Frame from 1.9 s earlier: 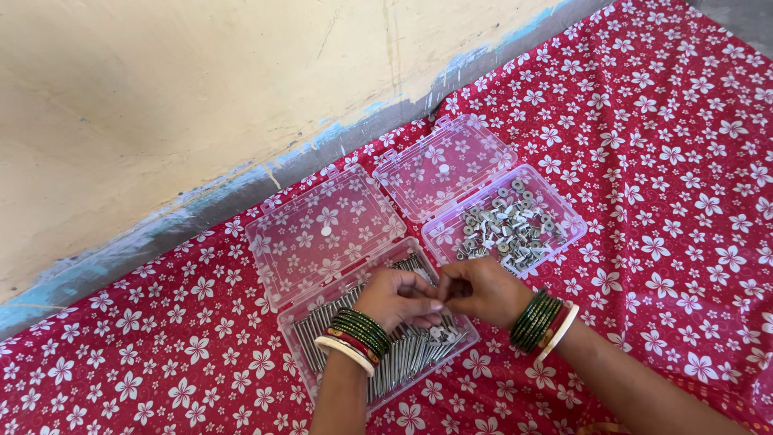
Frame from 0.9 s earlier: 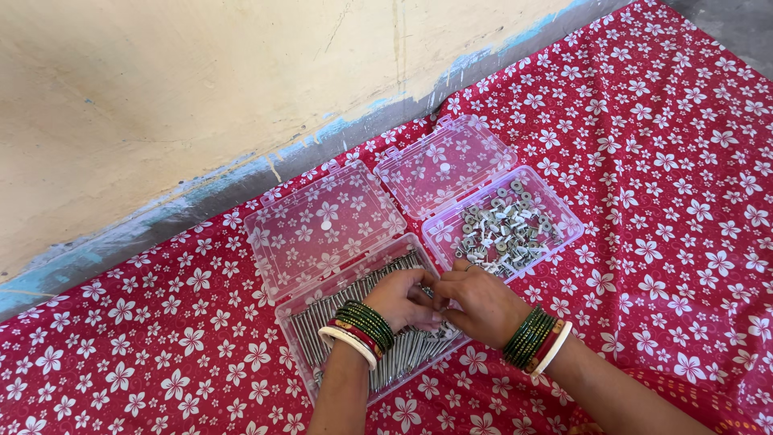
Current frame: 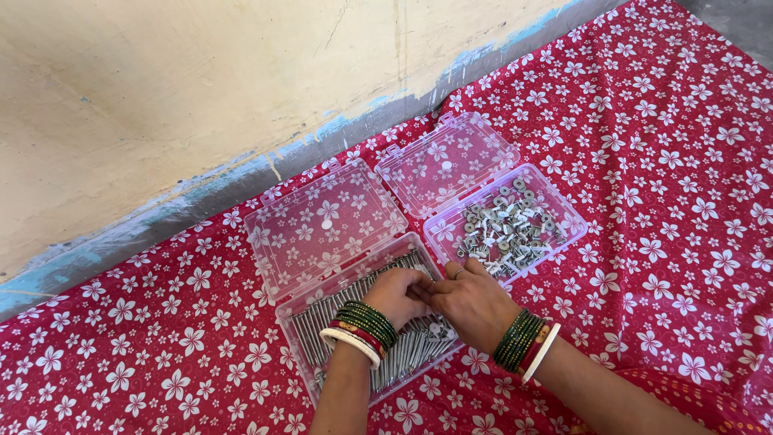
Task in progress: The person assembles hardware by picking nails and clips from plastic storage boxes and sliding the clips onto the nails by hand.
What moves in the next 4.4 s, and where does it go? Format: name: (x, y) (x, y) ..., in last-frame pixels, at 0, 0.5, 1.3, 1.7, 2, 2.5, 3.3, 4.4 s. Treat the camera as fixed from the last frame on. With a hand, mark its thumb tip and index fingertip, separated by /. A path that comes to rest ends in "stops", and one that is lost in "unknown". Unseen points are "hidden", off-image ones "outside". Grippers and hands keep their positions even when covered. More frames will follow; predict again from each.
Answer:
small metal fastener: hidden hidden hidden hidden (471, 214) (431, 245) (426, 289) hidden
left hand: (426, 309)/(432, 294) (429, 274)/(427, 271) (472, 232)/(465, 220) (458, 223)/(459, 217) (467, 220)/(466, 217) (429, 249)/(424, 246) (426, 306)/(427, 298) (427, 302)/(432, 293)
right hand: (443, 304)/(421, 292) (448, 297)/(444, 295) (485, 228)/(479, 222) (482, 225)/(477, 223) (480, 218)/(480, 212) (440, 251)/(436, 243) (444, 308)/(442, 299) (447, 316)/(444, 312)

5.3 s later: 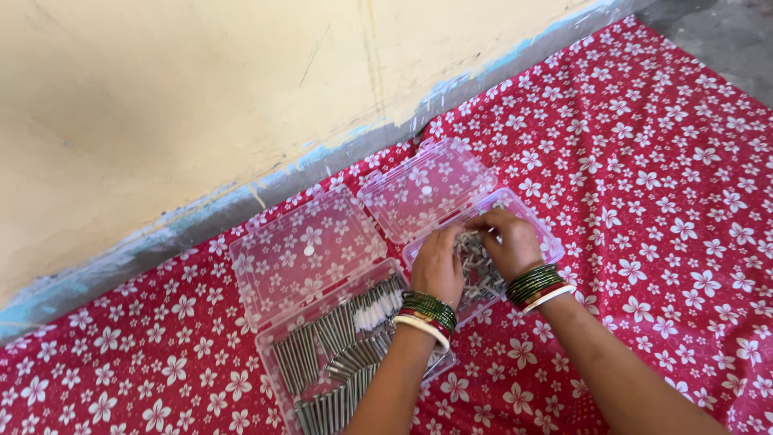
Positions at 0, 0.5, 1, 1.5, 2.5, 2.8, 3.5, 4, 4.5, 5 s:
small metal fastener: hidden hidden hidden hidden (434, 241) (416, 284) (415, 311) hidden hidden hidden
left hand: (452, 255)/(458, 225) (460, 243)/(463, 207) (459, 242)/(466, 210) (462, 244)/(467, 212) (433, 247)/(432, 227) (416, 294)/(417, 273) (418, 330)/(419, 305) (400, 323)/(416, 313) (392, 310)/(413, 301) (397, 315)/(415, 306)
right hand: (482, 234)/(472, 226) (480, 236)/(472, 218) (482, 236)/(474, 218) (482, 235)/(474, 217) (444, 247)/(441, 236) (425, 290)/(416, 281) (431, 338)/(425, 328) (426, 351)/(415, 343) stops

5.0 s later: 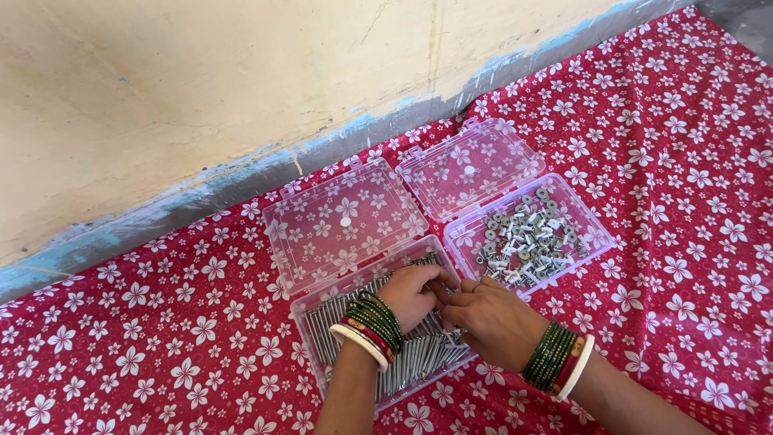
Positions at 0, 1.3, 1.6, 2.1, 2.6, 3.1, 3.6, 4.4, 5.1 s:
small metal fastener: hidden hidden hidden hidden hidden (489, 238) (465, 269) (447, 289) hidden
left hand: (434, 298)/(452, 290) (483, 267)/(481, 248) (483, 261)/(483, 248) (499, 262)/(482, 248) (496, 261)/(486, 251) (490, 246)/(489, 236) (460, 276)/(458, 268) (442, 299)/(437, 282) (442, 309)/(448, 293)
right hand: (464, 336)/(454, 329) (503, 246)/(496, 244) (498, 246)/(492, 242) (509, 238)/(497, 229) (505, 243)/(496, 235) (504, 243)/(496, 231) (470, 266)/(461, 258) (462, 297)/(454, 289) (460, 309)/(461, 310)

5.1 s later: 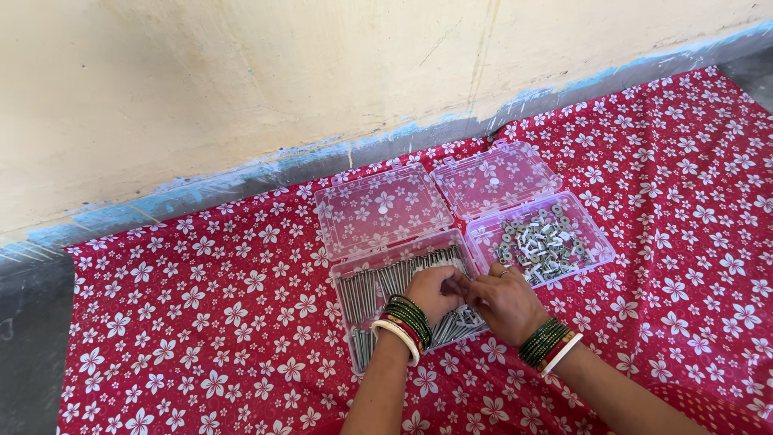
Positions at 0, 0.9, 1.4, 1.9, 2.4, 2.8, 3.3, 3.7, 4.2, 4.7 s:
small metal fastener: hidden hidden hidden hidden hidden (500, 248) (470, 276) (461, 286) hidden hidden
left hand: (457, 300)/(463, 287) (461, 295)/(465, 287) (503, 265)/(514, 259) (492, 262)/(503, 248) (496, 263)/(503, 240) (497, 249)/(500, 238) (469, 280)/(468, 268) (458, 304)/(456, 293) (457, 307)/(454, 295) (455, 307)/(454, 299)
right hand: (473, 303)/(473, 304) (489, 296)/(483, 294) (535, 260)/(528, 253) (511, 269)/(505, 264) (504, 262)/(505, 257) (505, 255)/(503, 249) (478, 280)/(478, 276) (472, 298)/(470, 297) (473, 308)/(472, 304) (476, 305)/(472, 308)

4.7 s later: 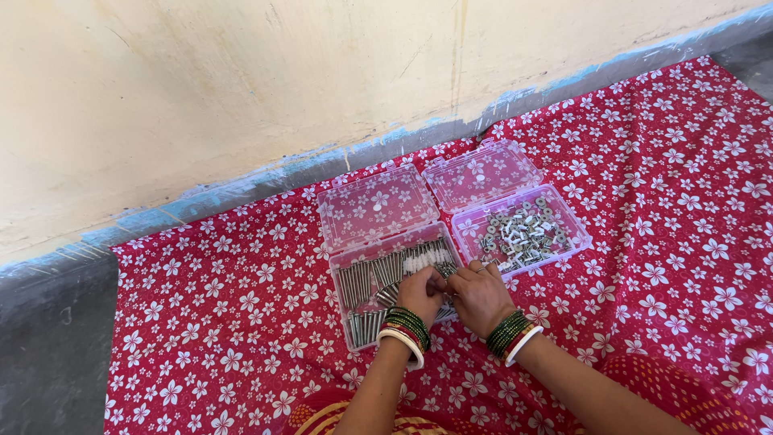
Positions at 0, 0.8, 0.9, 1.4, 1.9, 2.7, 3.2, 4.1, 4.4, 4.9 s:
small metal fastener: hidden hidden hidden hidden hidden hidden (513, 222) (459, 271) (459, 282) (455, 277)
left hand: (442, 293)/(441, 286) (470, 265)/(474, 251) (480, 259)/(485, 237) (507, 237)/(505, 212) (529, 245)/(517, 212) (523, 236)/(516, 221) (517, 225)/(509, 220) (458, 283)/(459, 276) (453, 293)/(460, 284) (451, 279)/(456, 273)
right hand: (460, 290)/(456, 293) (486, 269)/(481, 265) (500, 254)/(495, 251) (543, 225)/(533, 214) (540, 226)/(532, 207) (537, 231)/(528, 223) (520, 225)/(517, 216) (466, 285)/(461, 277) (467, 304)/(465, 299) (456, 306)/(456, 298)

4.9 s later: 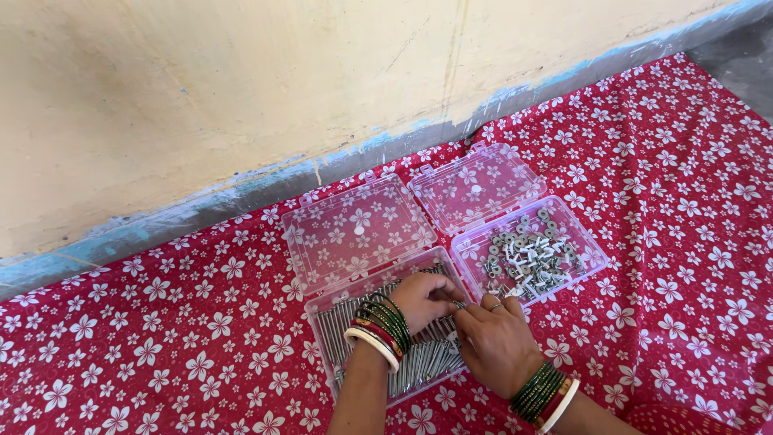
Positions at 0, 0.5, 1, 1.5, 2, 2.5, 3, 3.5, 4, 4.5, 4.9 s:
small metal fastener: hidden hidden hidden hidden hidden hidden hidden hidden hidden (506, 233) (462, 280)
left hand: (453, 307)/(457, 299) (452, 307)/(456, 299) (459, 279)/(461, 275) (503, 267)/(508, 252) (495, 251)/(494, 233) (490, 248)/(488, 237) (490, 245)/(488, 238) (491, 248)/(489, 238) (494, 253)/(497, 237) (502, 238)/(502, 227) (463, 285)/(462, 272)
right hand: (465, 342)/(466, 333) (459, 337)/(459, 329) (507, 284)/(507, 282) (539, 245)/(535, 237) (515, 249)/(504, 233) (514, 249)/(504, 237) (517, 249)/(510, 237) (513, 247)/(508, 243) (517, 246)/(513, 240) (516, 242)/(512, 230) (482, 289)/(474, 281)

